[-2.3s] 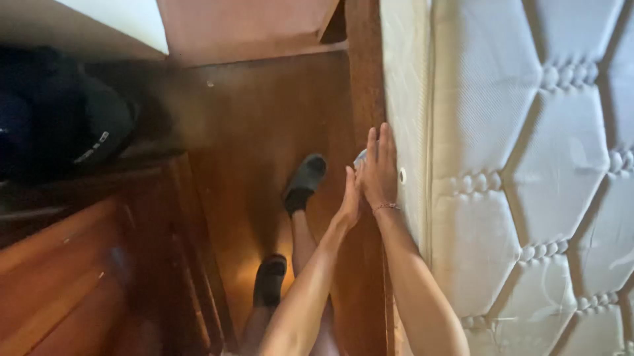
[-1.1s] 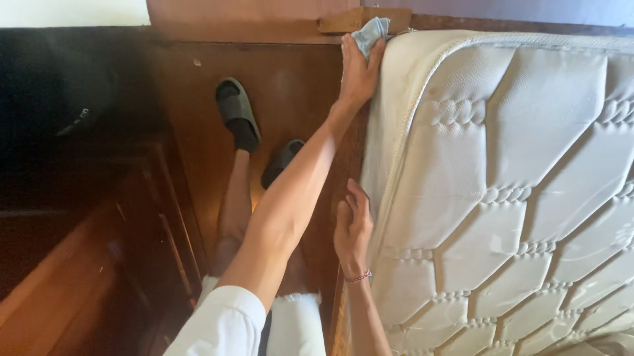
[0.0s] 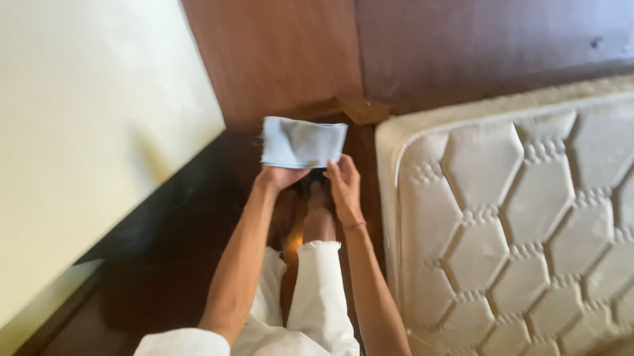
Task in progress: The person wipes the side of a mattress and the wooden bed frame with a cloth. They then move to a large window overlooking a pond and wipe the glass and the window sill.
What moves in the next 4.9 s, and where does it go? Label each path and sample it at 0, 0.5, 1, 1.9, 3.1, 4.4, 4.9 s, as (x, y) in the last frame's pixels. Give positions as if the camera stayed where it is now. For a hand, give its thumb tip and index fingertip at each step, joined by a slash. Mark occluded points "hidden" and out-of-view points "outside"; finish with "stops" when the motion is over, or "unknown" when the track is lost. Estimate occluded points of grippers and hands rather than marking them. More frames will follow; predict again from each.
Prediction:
light blue cloth: (302, 143) (419, 52) outside (479, 84) (577, 72) (591, 71) outside
left hand: (275, 133)/(299, 136) (398, 18)/(404, 40) outside outside outside outside outside
right hand: (330, 163)/(329, 158) (445, 79)/(452, 67) outside (465, 86)/(486, 91) (566, 59)/(592, 68) (585, 59)/(599, 70) outside

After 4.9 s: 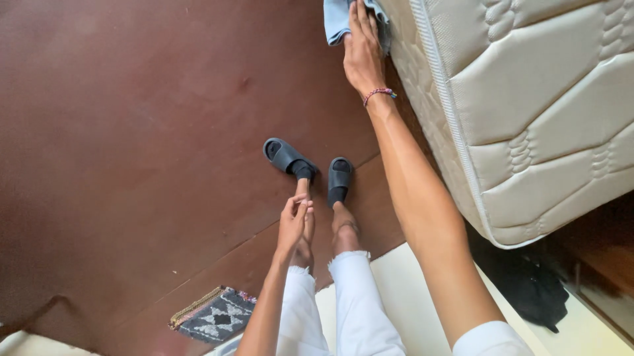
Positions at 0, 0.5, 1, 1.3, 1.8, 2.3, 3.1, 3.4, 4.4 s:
light blue cloth: (354, 20) (350, 19) outside outside outside outside outside hidden hidden
left hand: (305, 204)/(308, 196) (292, 179)/(294, 170) (280, 87)/(283, 81) (278, 6)/(283, 1) outside outside outside outside unknown
right hand: (353, 40)/(352, 3) (348, 45)/(349, 6) outside outside outside outside outside unknown

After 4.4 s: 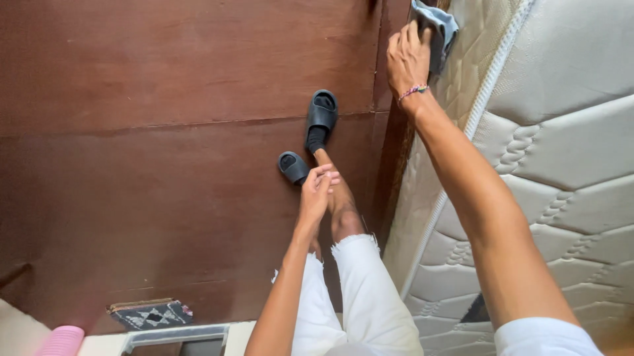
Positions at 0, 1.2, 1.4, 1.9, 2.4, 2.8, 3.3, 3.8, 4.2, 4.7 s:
light blue cloth: (434, 30) (393, 184) (400, 160) (384, 212) (373, 251) (367, 287) (359, 318) outside outside outside
left hand: (329, 177)/(332, 168) (305, 208)/(307, 198) (297, 233)/(299, 222) (290, 280)/(290, 269) (302, 314)/(303, 303) (308, 347)/(308, 336) outside outside outside outside
right hand: (396, 46)/(404, 35) (377, 195)/(379, 179) (382, 177)/(382, 160) (372, 228)/(372, 214) (360, 263)/(363, 251) (356, 299)/(361, 289) (351, 328)/(354, 321) (345, 355)/(343, 354) outside outside

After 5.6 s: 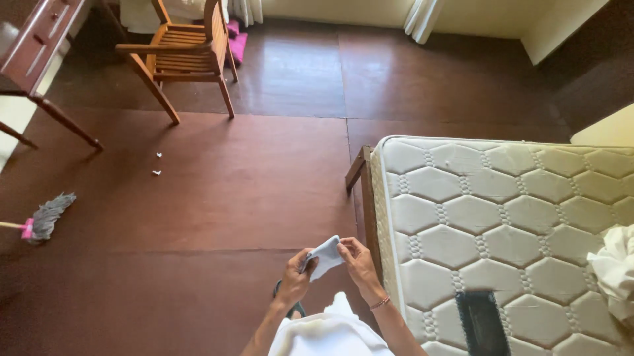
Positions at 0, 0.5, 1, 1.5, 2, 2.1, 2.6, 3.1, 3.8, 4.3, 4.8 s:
light blue cloth: (325, 257) (321, 135) (353, 33) outside outside outside outside (546, 4) (462, 43) (443, 48) (428, 94)
left hand: (319, 260)/(323, 256) (314, 134)/(307, 129) (345, 32)/(340, 34) outside outside outside outside outside/(537, 4) (504, 18)/(509, 34) (470, 69)/(467, 85) (401, 126)/(394, 125)
right hand: (338, 249)/(336, 245) (331, 135)/(332, 136) (362, 34)/(364, 37) outside outside (449, 1)/(456, 2) (516, 6)/(508, 10) outside/(543, 8) (452, 39)/(457, 45) (447, 46)/(436, 47) (425, 86)/(422, 93)

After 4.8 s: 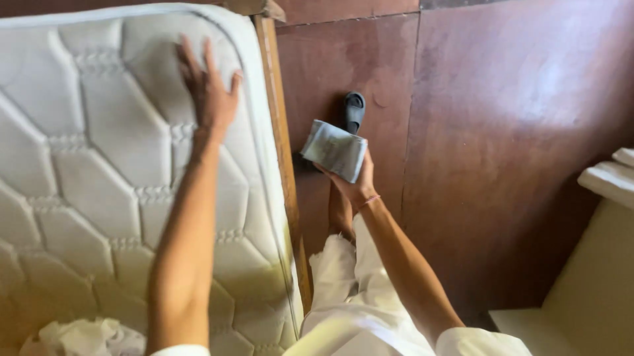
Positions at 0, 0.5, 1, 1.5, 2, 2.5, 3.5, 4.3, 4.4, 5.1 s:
light blue cloth: (335, 150) (288, 35) (261, 8) (283, 81) (268, 25) (274, 94) (287, 159) (297, 196) (298, 209) (294, 183)
left hand: (240, 73)/(211, 38) outside outside outside outside outside unknown
right hand: (358, 143)/(344, 137) (301, 33)/(292, 33) outside (287, 78)/(283, 78) (264, 21)/(271, 22) (268, 92)/(276, 91) (280, 162)/(285, 155) (288, 199)/(300, 188) (289, 208)/(301, 198) (287, 188)/(301, 170)

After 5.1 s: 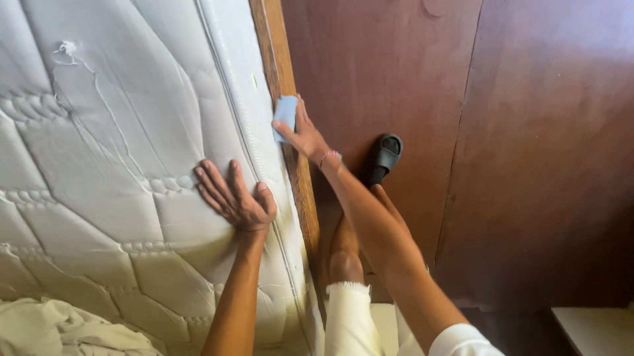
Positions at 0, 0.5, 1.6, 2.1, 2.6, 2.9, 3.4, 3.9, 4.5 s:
light blue cloth: (286, 117) (305, 211) (309, 242) (303, 230) (307, 291) (305, 229) (316, 295) (313, 273) (323, 325)
left hand: (265, 180)/(234, 158) (268, 182)/(235, 159) (263, 199)/(233, 175) (288, 315)/(275, 305) (285, 317)/(277, 308) (287, 314)/(278, 306) (288, 317)/(280, 307) (295, 311)/(283, 300) outside/(283, 355)
right hand: (273, 122)/(298, 97) (296, 213)/(313, 189) (302, 249)/(314, 225) (292, 240)/(305, 216) (297, 303)/(302, 273) (293, 243)/(302, 219) (307, 301)/(318, 279) (308, 283)/(316, 259) (315, 332)/(323, 311)

